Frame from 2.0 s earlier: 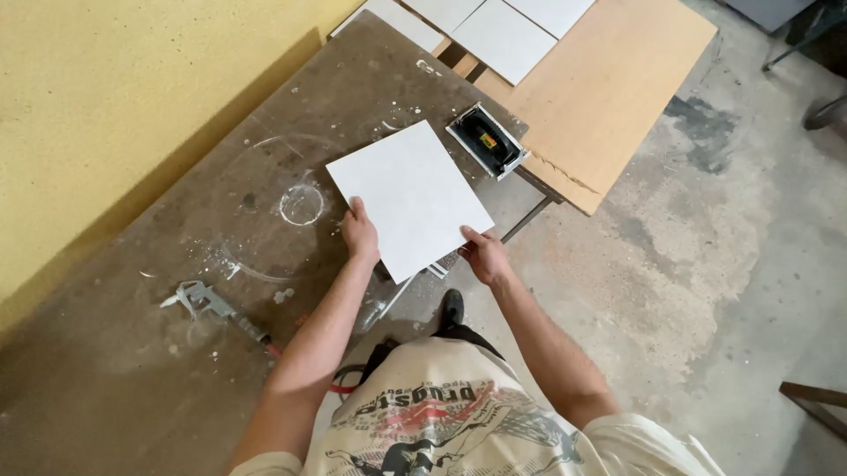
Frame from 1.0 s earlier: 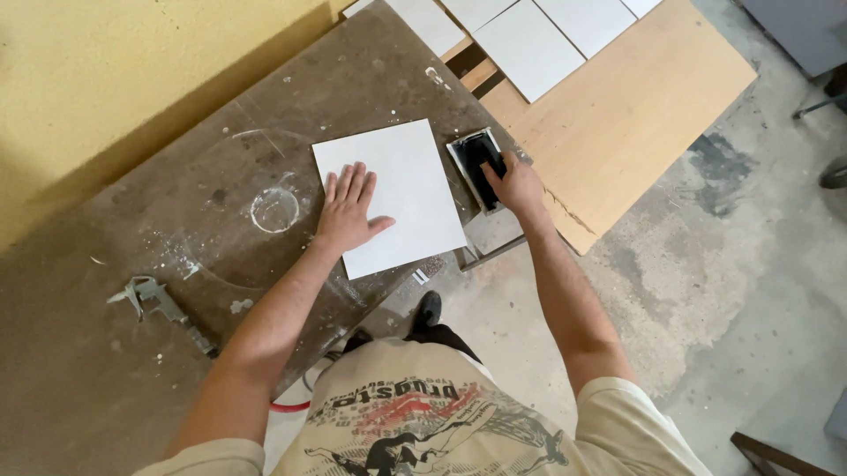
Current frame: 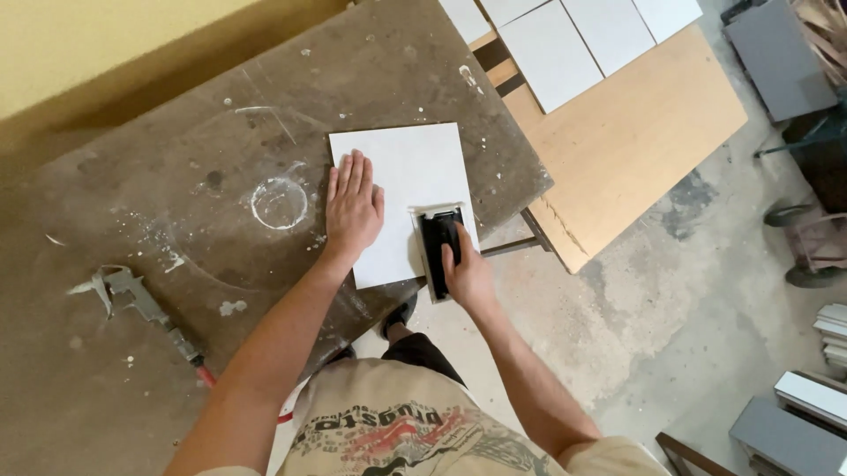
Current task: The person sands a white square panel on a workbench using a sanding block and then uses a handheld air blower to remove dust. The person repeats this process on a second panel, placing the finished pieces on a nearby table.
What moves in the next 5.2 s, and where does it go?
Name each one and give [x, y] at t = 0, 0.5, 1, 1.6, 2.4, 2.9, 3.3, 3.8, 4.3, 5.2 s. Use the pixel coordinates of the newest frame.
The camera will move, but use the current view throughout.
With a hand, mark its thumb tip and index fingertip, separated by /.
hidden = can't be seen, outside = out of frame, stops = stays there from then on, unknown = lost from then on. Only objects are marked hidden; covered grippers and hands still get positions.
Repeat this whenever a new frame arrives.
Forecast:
black sanding block: [445, 251] [423, 256] [435, 259] [453, 174] [455, 235] [448, 225] [460, 236] [460, 185] [447, 269] [458, 215]
right hand: [441, 249]/[454, 224] [421, 253]/[433, 229] [436, 256]/[447, 234] [454, 163]/[466, 149] [453, 232]/[467, 213] [447, 219]/[459, 202] [459, 232]/[475, 215] [464, 178]/[476, 163] [446, 269]/[457, 247] [457, 210]/[470, 196]

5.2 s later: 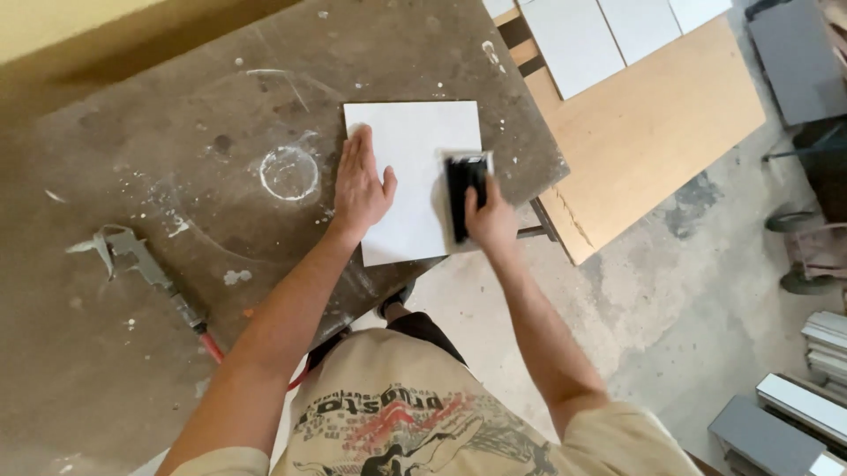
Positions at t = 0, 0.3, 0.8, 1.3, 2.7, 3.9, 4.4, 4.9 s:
black sanding block: [470, 197] [402, 162] [411, 130] [428, 171] [535, 173] [450, 235] [420, 177] [416, 179]
left hand: [389, 168]/[368, 131] [388, 168]/[360, 127] [390, 170]/[360, 128] [389, 169]/[361, 125] [371, 253]/[375, 264] [381, 171]/[352, 134] [376, 171]/[353, 136] [372, 171]/[352, 135]
right hand: [469, 192]/[483, 178] [401, 158]/[417, 138] [413, 120]/[427, 104] [428, 163]/[443, 148] [400, 107]/[410, 86] [451, 237]/[465, 228] [421, 176]/[439, 160] [416, 181]/[435, 161]

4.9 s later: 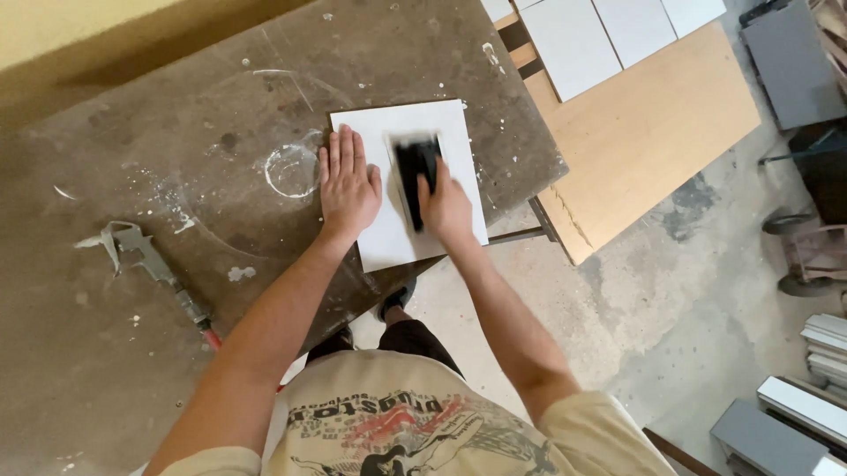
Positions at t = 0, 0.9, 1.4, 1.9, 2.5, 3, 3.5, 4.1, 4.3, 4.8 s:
black sanding block: [420, 178] [446, 170] [461, 187] [464, 187] [433, 183] [425, 139] [391, 145] [453, 151] [395, 123] [393, 115]
left hand: [376, 170]/[357, 135] [397, 180]/[358, 138] [397, 180]/[357, 138] [396, 178]/[358, 137] [382, 168]/[359, 135] [388, 168]/[360, 135] [389, 172]/[351, 133] [395, 174]/[352, 132] [398, 176]/[351, 131] [397, 271]/[363, 221]
right hand: [419, 180]/[438, 161] [449, 167]/[463, 154] [462, 186]/[478, 176] [469, 185]/[481, 172] [430, 180]/[448, 167] [422, 135]/[441, 124] [391, 145]/[408, 129] [455, 146]/[471, 133] [397, 117]/[410, 102] [391, 107]/[407, 95]

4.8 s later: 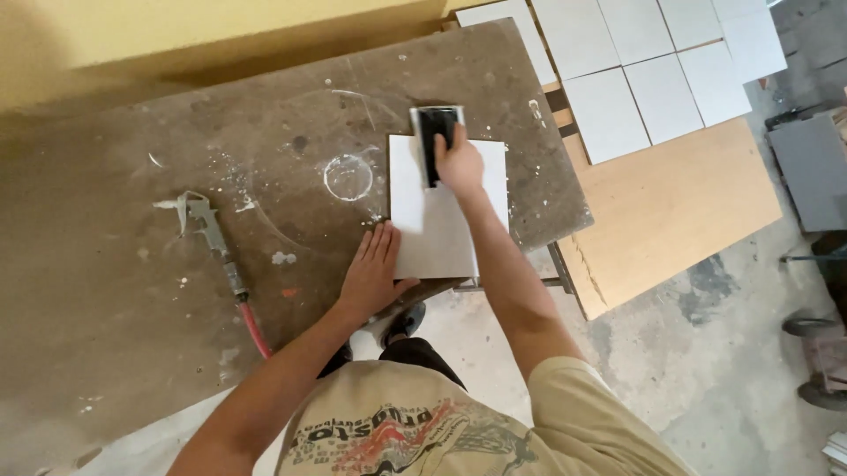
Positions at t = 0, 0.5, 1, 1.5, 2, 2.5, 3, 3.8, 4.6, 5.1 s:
black sanding block: [439, 144] [494, 170] [418, 249] [491, 169] [438, 252] [556, 194] [562, 195] [526, 148] [499, 154] [550, 200]
left hand: [420, 284]/[398, 231] [422, 280]/[396, 230] [400, 291]/[386, 218] [405, 281]/[390, 223] [410, 281]/[381, 218] [436, 191]/[412, 153] [498, 172]/[482, 139] [416, 290]/[399, 234] [416, 280]/[402, 234] [430, 175]/[409, 140]
right hand: [439, 137]/[455, 129] [497, 165]/[511, 160] [417, 252]/[435, 236] [494, 163]/[508, 159] [442, 257]/[452, 236] [561, 186]/[574, 185] [562, 242]/[588, 232] [519, 144]/[518, 126] [487, 145]/[485, 132] [558, 193]/[572, 182]

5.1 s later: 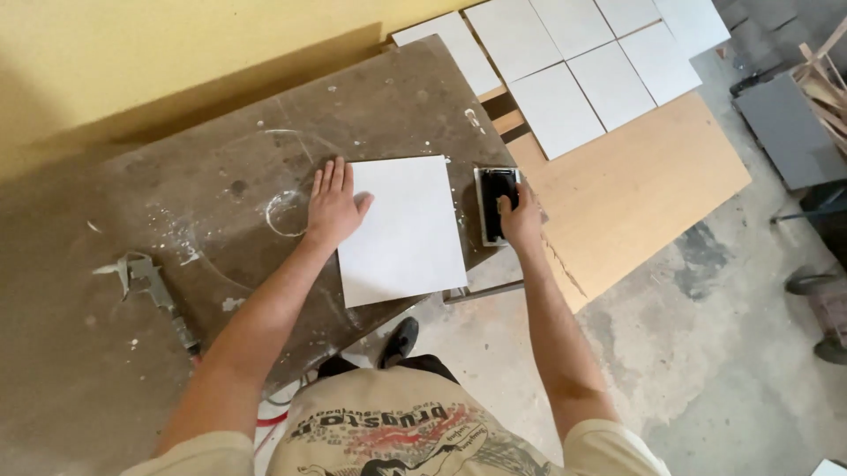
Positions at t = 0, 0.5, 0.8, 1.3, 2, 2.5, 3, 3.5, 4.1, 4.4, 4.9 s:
gray air blow gun with red hose: [151, 282] [151, 282] [151, 282] [161, 275] [420, 317] [397, 318] [417, 311] [467, 306] [487, 291] [485, 277] [466, 206]
left hand: [372, 198]/[348, 168] [459, 217]/[451, 183] [423, 324]/[422, 273] [195, 291]/[170, 302] [378, 324]/[374, 324] [360, 297]/[358, 262] [400, 322]/[407, 273] [435, 312]/[445, 274] [459, 314]/[469, 280] [450, 259]/[457, 216] [448, 203]/[428, 160]
right hand: [505, 197]/[518, 184] [503, 196]/[516, 185] [503, 196]/[517, 183] [345, 297]/[342, 306] [418, 309]/[414, 316] [394, 321]/[401, 312] [409, 316]/[422, 310] [456, 309]/[466, 304] [477, 293]/[486, 293] [472, 277]/[479, 278] [454, 211]/[464, 216]

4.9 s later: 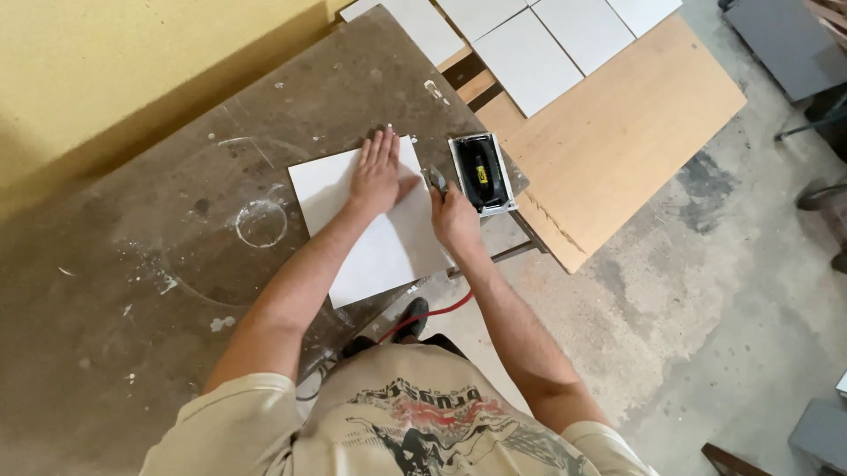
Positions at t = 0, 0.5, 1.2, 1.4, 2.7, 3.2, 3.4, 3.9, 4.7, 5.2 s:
gray air blow gun with red hose: [439, 184] [434, 164] [384, 179] [371, 192] [437, 216] [435, 264] [422, 263] [449, 229] [172, 287] [162, 309]
left hand: [422, 184]/[396, 142] [423, 173]/[401, 134] [349, 173]/[302, 148] [361, 199]/[311, 168] [421, 172]/[396, 133] [413, 287]/[394, 244] [370, 251]/[340, 211] [441, 236]/[427, 190] [214, 309]/[215, 328] [204, 342]/[188, 361]
right hand: [430, 191]/[442, 193] [422, 171]/[438, 172] [378, 189]/[392, 191] [368, 203]/[381, 203] [427, 226]/[442, 230] [427, 275]/[439, 269] [416, 275]/[429, 267] [437, 237]/[453, 235] [408, 266]/[425, 258] [431, 240]/[425, 242]

